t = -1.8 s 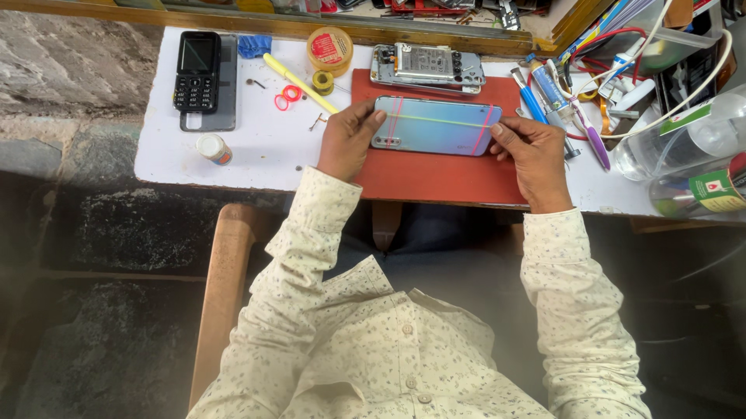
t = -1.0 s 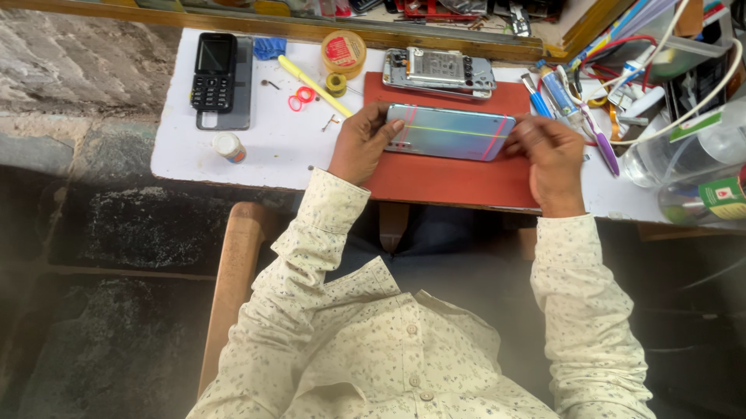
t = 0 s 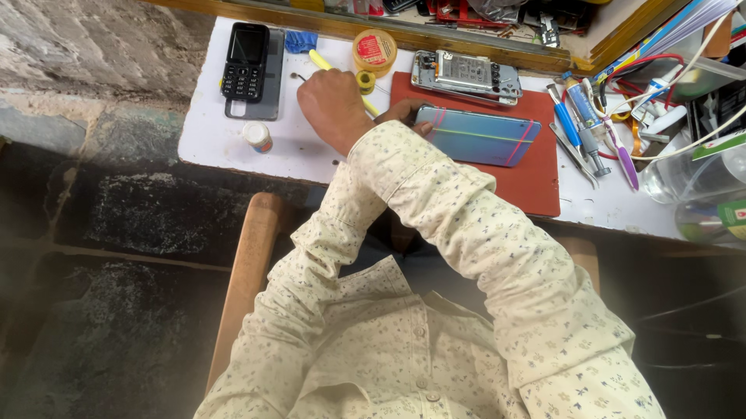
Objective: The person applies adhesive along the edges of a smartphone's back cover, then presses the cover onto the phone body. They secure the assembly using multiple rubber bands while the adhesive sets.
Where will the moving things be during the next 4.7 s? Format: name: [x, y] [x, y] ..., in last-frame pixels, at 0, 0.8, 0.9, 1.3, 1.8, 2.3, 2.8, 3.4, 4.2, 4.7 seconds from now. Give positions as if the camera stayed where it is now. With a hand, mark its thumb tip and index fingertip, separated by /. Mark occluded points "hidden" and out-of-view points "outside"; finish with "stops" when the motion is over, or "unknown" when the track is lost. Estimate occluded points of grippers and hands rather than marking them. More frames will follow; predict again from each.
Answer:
iridescent blue smartphone: [476, 136] [462, 143] [462, 141] [463, 139] [471, 142] [469, 145] [470, 142] [471, 139] [275, 125] [326, 129]
pink-red rubber band: hidden [411, 109] [418, 110] [466, 117] [526, 144] [519, 159] [519, 155] [526, 138] [256, 77] [311, 75]
pink-red rubber band: [334, 90] [334, 90] [334, 90] [334, 90] [334, 90] [334, 90] [334, 90] [334, 90] [334, 90] [358, 88]
left hand: [443, 119]/[439, 96] [431, 123]/[425, 101] [432, 122]/[426, 106] [431, 122]/[431, 103] [426, 127]/[426, 108] [420, 128]/[420, 109] [421, 126]/[421, 108] [440, 144]/[432, 104] [258, 133]/[266, 121] [305, 136]/[314, 123]
right hand: [316, 94]/[316, 93] [434, 108]/[422, 102] [439, 108]/[425, 105] [488, 133]/[477, 122] [547, 135]/[541, 131] [549, 160]/[548, 153] [547, 151]/[547, 144] [517, 150]/[525, 133] [345, 96]/[347, 90] [347, 89]/[346, 89]

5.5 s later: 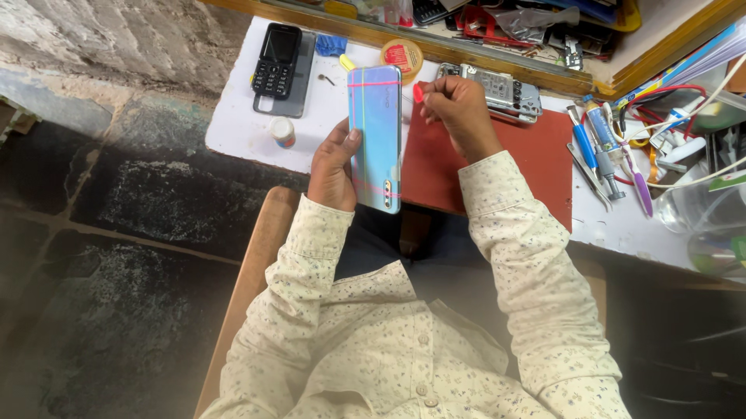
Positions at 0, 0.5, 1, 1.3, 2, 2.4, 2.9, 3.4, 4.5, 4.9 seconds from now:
iridescent blue smartphone: [375, 137] [393, 134] [363, 101] [378, 109] [397, 126] [408, 163] [434, 165] [456, 165] [468, 186] [452, 147]
pink-red rubber band: [374, 84] [397, 82] [365, 50] [388, 60] [412, 76] [436, 131] [467, 133] [487, 132] [476, 113] [472, 106]
pink-red rubber band: [418, 93] [409, 96] [399, 99] hidden hidden hidden [486, 177] [446, 180] [455, 148] [458, 137]
left hand: [358, 133]/[364, 114] [374, 125]/[380, 110] [350, 86]/[345, 71] [366, 95]/[353, 65] [382, 110]/[392, 110] [394, 148]/[407, 146] [416, 152]/[425, 128] [439, 156]/[444, 119] [431, 191]/[471, 163] [431, 140]/[427, 118]
right hand: [425, 93]/[420, 94] [386, 123]/[385, 106] [403, 97]/[401, 98] [411, 93]/[408, 92] [403, 111]/[397, 100] [473, 88]/[457, 105] [486, 207]/[500, 200] [479, 235]/[464, 208] [454, 192]/[470, 167] [489, 155]/[509, 135]

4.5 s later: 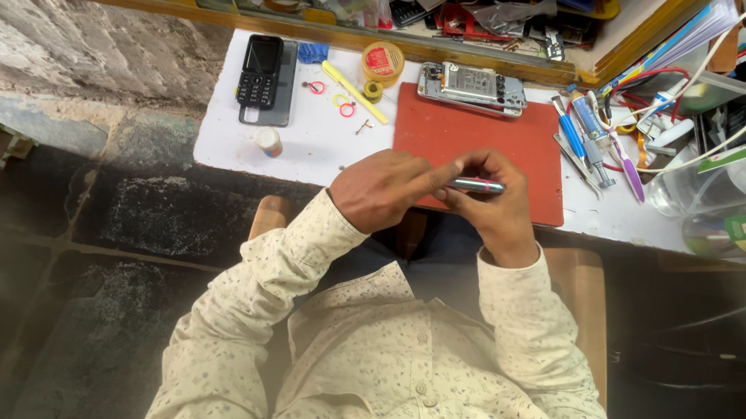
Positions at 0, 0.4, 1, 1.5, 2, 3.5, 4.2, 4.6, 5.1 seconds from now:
iridescent blue smartphone: [457, 183] [439, 144] [440, 152] [438, 159] [432, 166] [430, 150] [445, 149] stops
pink-red rubber band: [461, 110] [456, 103] [453, 106] [452, 113] [439, 118] [419, 100] [426, 94] [428, 95] [434, 91]
pink-red rubber band: [440, 146] [442, 135] [443, 139] [442, 144] [435, 148] [430, 131] [437, 124] stops
left hand: [420, 190]/[458, 160] [418, 139]/[413, 117] [407, 139]/[422, 123] [403, 136]/[418, 133] [411, 139]/[426, 135] [389, 136]/[416, 123] [414, 155]/[425, 125] [430, 170]/[428, 129] [425, 170]/[429, 139]
right hand: [444, 189]/[458, 164] [476, 150]/[494, 129] [467, 162]/[481, 148] [461, 170]/[478, 158] [459, 164]/[469, 152] [441, 191]/[449, 173] [480, 180]/[465, 167] [477, 181]/[464, 169] [468, 182]/[459, 164]

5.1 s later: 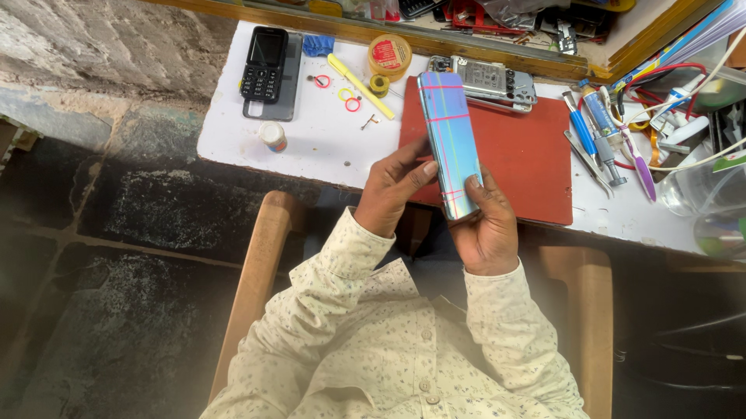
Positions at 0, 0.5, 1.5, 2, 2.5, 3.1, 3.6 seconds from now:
iridescent blue smartphone: [451, 144] [444, 162] [447, 153] [324, 146] [338, 144] [384, 151] [406, 194]
pink-red rubber band: [442, 86] [437, 90] [428, 99] [307, 98] [329, 89] [385, 98] [433, 153]
pink-red rubber band: [449, 116] [446, 120] [441, 126] [319, 131] [335, 124] [382, 133] [410, 182]
left hand: [432, 167]/[435, 135] [441, 187]/[454, 159] [423, 183]/[419, 132] [317, 172]/[324, 157] [319, 159]/[330, 144] [360, 165]/[365, 151] [376, 192]/[392, 185]
right hand: [474, 179]/[466, 160] [484, 178]/[467, 171] [477, 184]/[468, 149] [392, 162]/[391, 145] [349, 109]/[358, 105] [383, 156]/[377, 143] [442, 155]/[419, 145]

